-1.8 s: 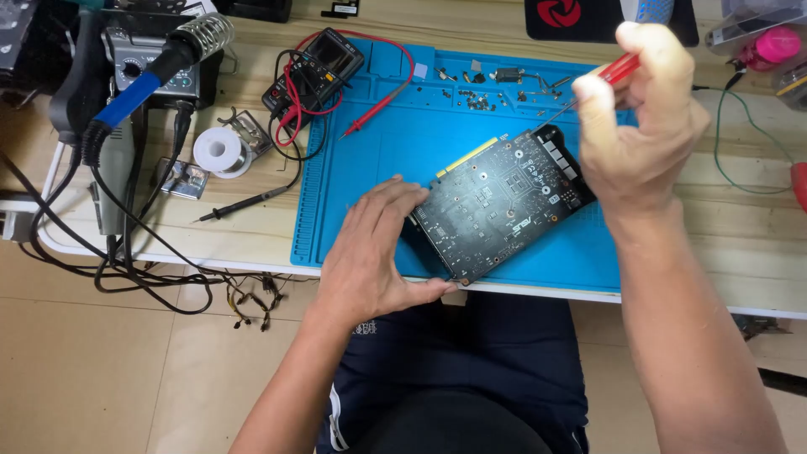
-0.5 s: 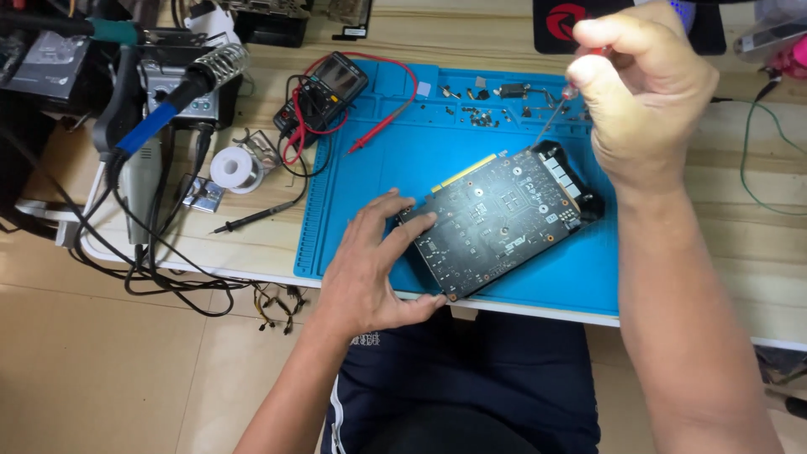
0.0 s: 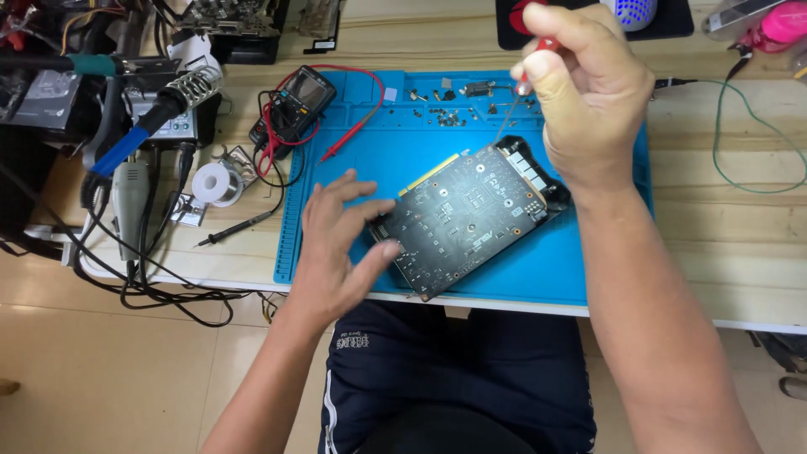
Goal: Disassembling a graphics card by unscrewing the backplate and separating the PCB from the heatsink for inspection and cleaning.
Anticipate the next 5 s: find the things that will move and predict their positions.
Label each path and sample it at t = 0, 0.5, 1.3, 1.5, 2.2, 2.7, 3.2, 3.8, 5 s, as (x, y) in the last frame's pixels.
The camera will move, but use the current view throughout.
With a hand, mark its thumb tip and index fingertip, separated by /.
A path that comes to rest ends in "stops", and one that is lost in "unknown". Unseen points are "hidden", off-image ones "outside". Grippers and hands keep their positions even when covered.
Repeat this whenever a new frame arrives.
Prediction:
red-handled screwdriver: (523, 88) (518, 86) (522, 78) (520, 76) (524, 71) (571, 53) (548, 63) (527, 70) (536, 72)
left hand: (397, 247)/(394, 209) (479, 148)/(479, 148) (489, 145)/(481, 144) (487, 146)/(484, 144) (482, 146)/(479, 149) (488, 141)/(480, 134) (489, 136)/(483, 137) (498, 124)/(478, 141) (486, 146)/(487, 148)
right hand: (532, 50)/(531, 17) (510, 62)/(527, 9) (535, 50)/(539, 3) (530, 53)/(534, 12) (512, 61)/(527, 20) (588, 15)/outside (560, 34)/outside (531, 48)/(549, 5) (561, 45)/(559, 11)

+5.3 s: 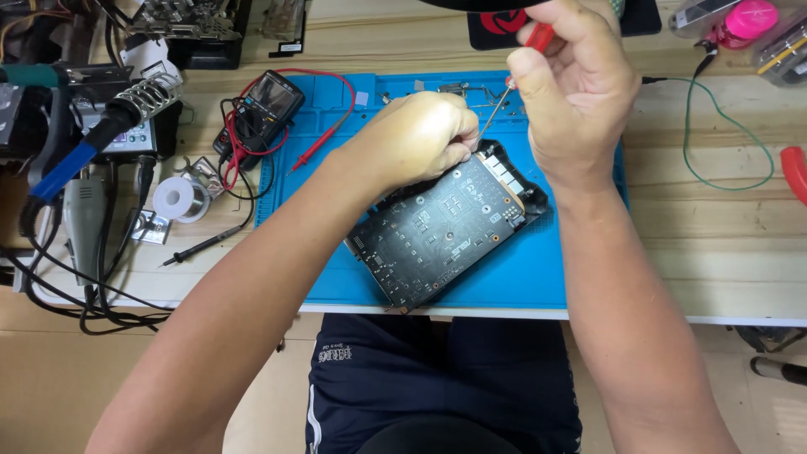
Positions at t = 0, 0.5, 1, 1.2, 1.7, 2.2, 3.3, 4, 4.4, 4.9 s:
red-handled screwdriver: (512, 81) (620, 82) (710, 79) (697, 78) (684, 83) (532, 94) (503, 121) (513, 141) (482, 159) (495, 145)
graphics card circuit board: (439, 231) (436, 230) (426, 200) (426, 200) (426, 200) (449, 228) (437, 212) (379, 156) stops
left hand: (462, 150)/(457, 160) (444, 143)/(449, 151) (589, 164)/(606, 174) (595, 170)/(602, 181) (591, 153)/(589, 165) (439, 265)/(405, 196) (441, 273)/(407, 180) (359, 147)/(383, 175) (363, 132)/(382, 169) (365, 139)/(383, 173)
right hand: (518, 48)/(528, 12) outside (742, 5)/(732, 10) (724, 9)/(712, 18) (719, 10)/(697, 17) (533, 107)/(518, 88) (509, 125)/(484, 116) (487, 141)/(481, 150) (449, 164)/(456, 160) (455, 152)/(463, 153)

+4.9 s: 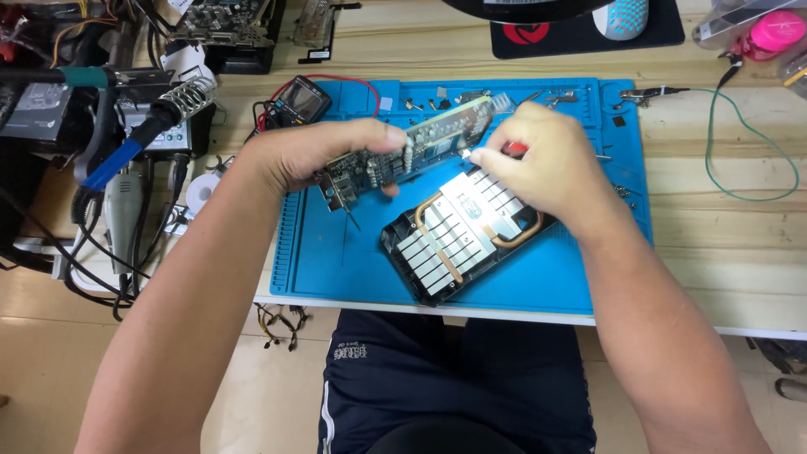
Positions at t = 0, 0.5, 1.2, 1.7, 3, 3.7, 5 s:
red-handled screwdriver: (518, 149) (528, 145) (518, 151) (503, 155) hidden hidden (612, 105)
graphics card circuit board: (406, 154) (435, 154) (404, 162) (413, 168) (448, 171) (449, 180) (327, 196)
heatsink with copper pipes and black shroud: (464, 228) (464, 228) (464, 228) (464, 228) (475, 222) (475, 224) (479, 215)
left hand: (395, 138)/(409, 173) (428, 166)/(437, 163) (433, 152)/(445, 147) (449, 158)/(451, 146) (463, 212)/(473, 131) (467, 222)/(470, 143) (295, 163)/(366, 158)
right hand: (478, 155)/(486, 156) (486, 139)/(483, 133) (484, 148)/(490, 153) (471, 153)/(474, 156) (502, 138)/(502, 151) (491, 157)/(498, 160) (578, 68)/(545, 77)

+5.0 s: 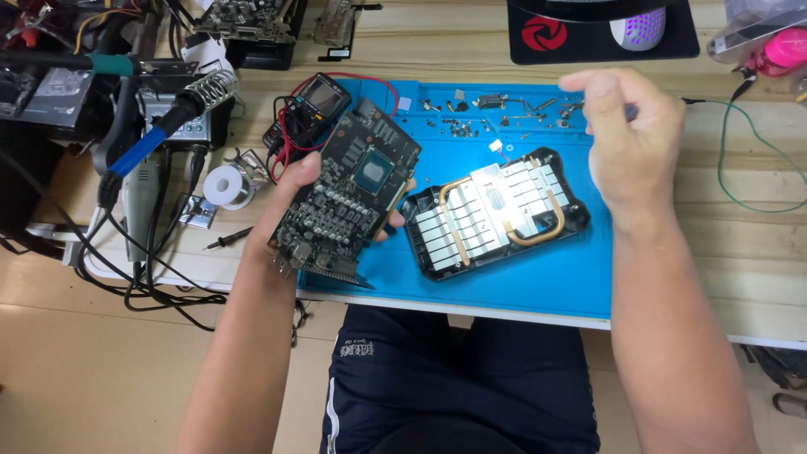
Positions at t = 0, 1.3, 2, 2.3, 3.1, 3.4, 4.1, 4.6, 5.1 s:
red-handled screwdriver: (629, 113) (711, 198) (680, 204) (678, 204) (678, 192) (676, 192) (679, 198) (671, 190) (667, 199)
graphics card circuit board: (347, 192) (334, 212) (342, 206) (339, 207) (335, 218) (332, 218) (318, 195) (320, 196) (324, 199)
left hand: (318, 158)/(385, 157) (290, 175)/(382, 177) (284, 166)/(386, 170) (274, 171)/(381, 165) (283, 175)/(377, 172) (278, 175)/(382, 169) (253, 165)/(367, 152) (260, 167)/(366, 159) (267, 167)/(369, 163)
right hand: (598, 76)/(564, 84) (734, 214)/(729, 194) (678, 214)/(685, 196) (682, 212)/(687, 200) (693, 210)/(693, 199) (693, 209)/(694, 199) (693, 211)/(693, 201) (715, 213)/(710, 202) (540, 258)/(554, 206)

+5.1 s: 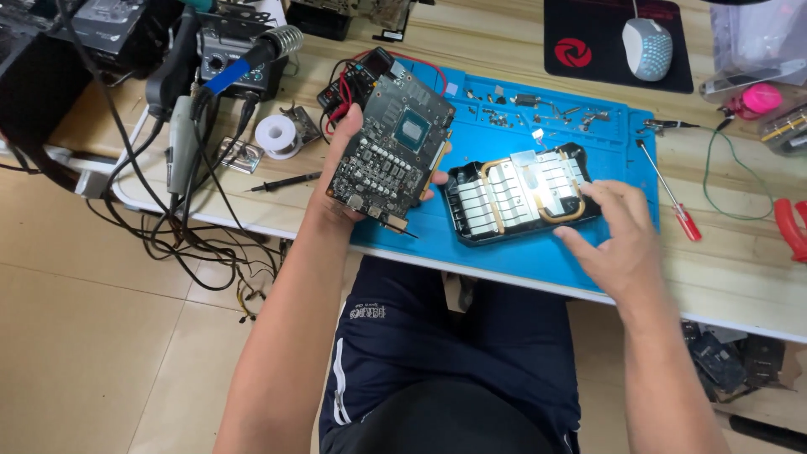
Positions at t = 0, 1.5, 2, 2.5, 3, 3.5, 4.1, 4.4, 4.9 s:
graphics card circuit board: (392, 148) (398, 163) (405, 167) (410, 166) stops
left hand: (355, 106)/(434, 124) (365, 113)/(447, 131) (376, 117)/(451, 137) (385, 120)/(458, 133) stops
right hand: (562, 232)/(581, 187) (545, 252)/(596, 176) (545, 251)/(594, 175) (547, 249)/(611, 179) stops

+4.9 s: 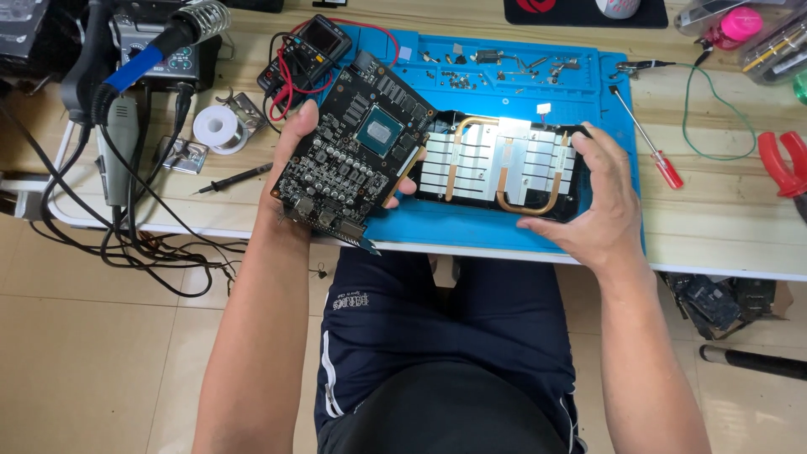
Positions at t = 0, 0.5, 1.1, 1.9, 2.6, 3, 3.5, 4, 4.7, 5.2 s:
graphics card circuit board: (354, 150) (354, 150) (356, 149) (357, 149) (357, 149) (357, 149) (343, 139) (321, 126) (312, 106) (324, 110)
heatsink with copper pipes and black shroud: (498, 164) (498, 165) (498, 164) (498, 164) (498, 164) (498, 164) (496, 166) (491, 166) (524, 44) outside
left hand: (315, 105)/(403, 109) (313, 105)/(404, 107) (313, 105)/(407, 111) (316, 105)/(409, 111) (317, 107)/(403, 106) (316, 107)/(408, 109) (291, 98)/(401, 100) (250, 91)/(376, 81) (254, 77)/(342, 61) (273, 74)/(355, 67)
right hand: (520, 221)/(579, 139) (520, 223)/(579, 140) (519, 223)/(578, 141) (519, 223)/(577, 141) (518, 222)/(577, 141) (519, 222)/(576, 141) (521, 223)/(573, 139) (522, 230)/(538, 114) (530, 117)/(594, 6) (432, 2)/outside

